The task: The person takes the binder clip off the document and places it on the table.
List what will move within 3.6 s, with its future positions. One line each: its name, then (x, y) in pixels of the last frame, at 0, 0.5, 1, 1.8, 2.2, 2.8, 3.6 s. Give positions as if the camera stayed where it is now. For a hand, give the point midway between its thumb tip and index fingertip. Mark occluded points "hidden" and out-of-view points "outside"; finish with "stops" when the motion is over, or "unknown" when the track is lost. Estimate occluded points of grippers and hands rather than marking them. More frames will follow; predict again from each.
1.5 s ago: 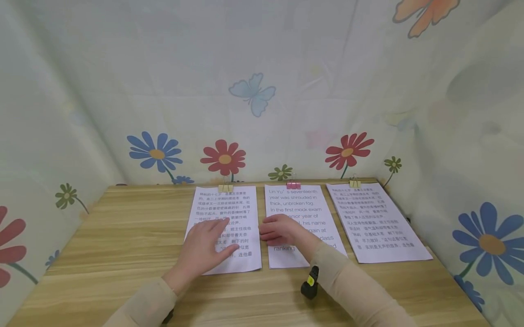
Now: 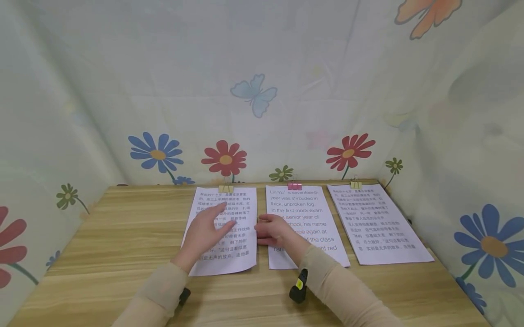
white document with Chinese text: (223, 228) (222, 228) (221, 228) (225, 224) (229, 222) (231, 215) (232, 217)
yellow binder clip: (226, 189) (226, 190) (225, 190) (225, 179) (225, 172) (228, 160) (227, 159)
left hand: (227, 211) (226, 203) (224, 197) (208, 175) (206, 165) (209, 144) (218, 140)
right hand: (252, 220) (250, 221) (249, 222) (254, 219) (261, 217) (265, 213) (268, 213)

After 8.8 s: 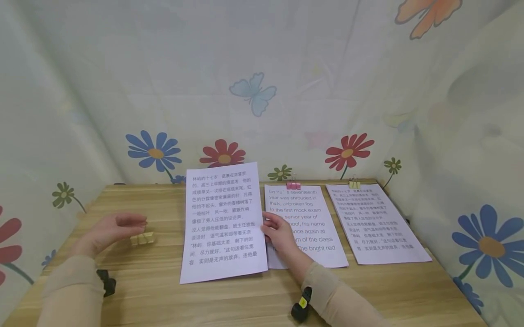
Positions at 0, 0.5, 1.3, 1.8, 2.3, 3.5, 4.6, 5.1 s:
white document with Chinese text: (224, 221) (221, 222) (220, 223) (219, 227) (219, 228) stops
left hand: (144, 221) (142, 221) (147, 208) (161, 205) (179, 206) (210, 214) (232, 223) (238, 225)
right hand: (257, 219) (254, 219) (252, 219) (251, 220) (250, 219) (258, 217) (285, 214) (306, 213)

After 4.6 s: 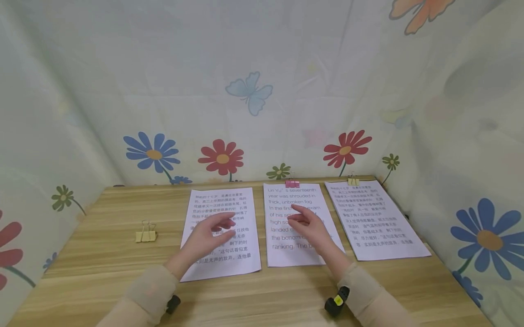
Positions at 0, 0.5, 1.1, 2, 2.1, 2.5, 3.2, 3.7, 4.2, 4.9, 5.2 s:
left hand: (231, 222) (237, 225) (244, 230) (248, 232) (249, 232) (257, 230) (266, 229) (270, 225) (275, 215) (280, 209) (280, 208)
right hand: (284, 212) (305, 211) (322, 214) (325, 219) (324, 220) (324, 221) (323, 223) (323, 223) (327, 216) stops

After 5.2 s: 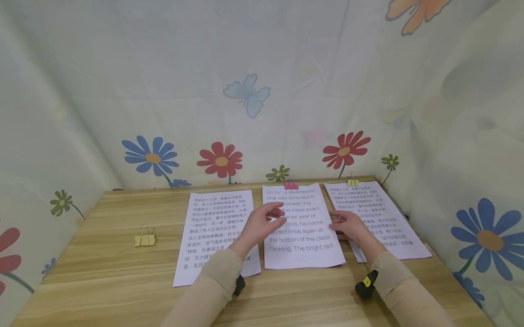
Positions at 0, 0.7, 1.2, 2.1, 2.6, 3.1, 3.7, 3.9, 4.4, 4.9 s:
white document with English text: (297, 224) (303, 220) (303, 213) (284, 216) (277, 218) stops
pink binder clip: (291, 185) (289, 177) (290, 161) (267, 158) (259, 158) (253, 162) stops
left hand: (279, 210) (278, 192) (268, 171) (246, 146) (245, 143) (250, 147) stops
right hand: (324, 218) (330, 213) (332, 208) (316, 208) (311, 208) (309, 209) stops

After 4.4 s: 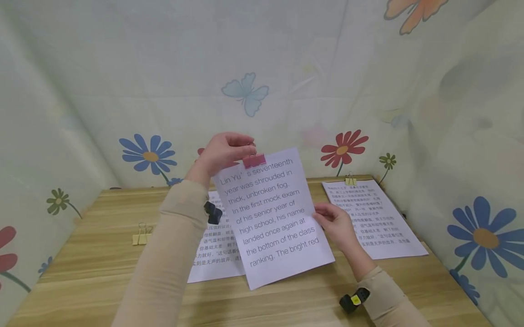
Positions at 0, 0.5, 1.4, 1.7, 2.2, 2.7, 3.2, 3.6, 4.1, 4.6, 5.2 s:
white document with English text: (273, 216) (273, 218) (281, 213) (285, 212) (289, 211) (291, 212) (292, 210) (295, 210) (295, 211) (295, 211) (299, 209)
pink binder clip: (254, 161) (255, 161) (248, 148) (249, 156) (241, 175) (222, 187) (201, 196) (186, 200) (165, 205) (136, 216) (116, 232)
left hand: (250, 145) (251, 147) (241, 135) (242, 143) (236, 163) (217, 175) (197, 183) (183, 188) (162, 193) (132, 203) (113, 216)
right hand: (307, 210) (306, 211) (312, 211) (315, 211) (318, 213) (319, 214) (320, 215) (322, 215) (323, 214) stops

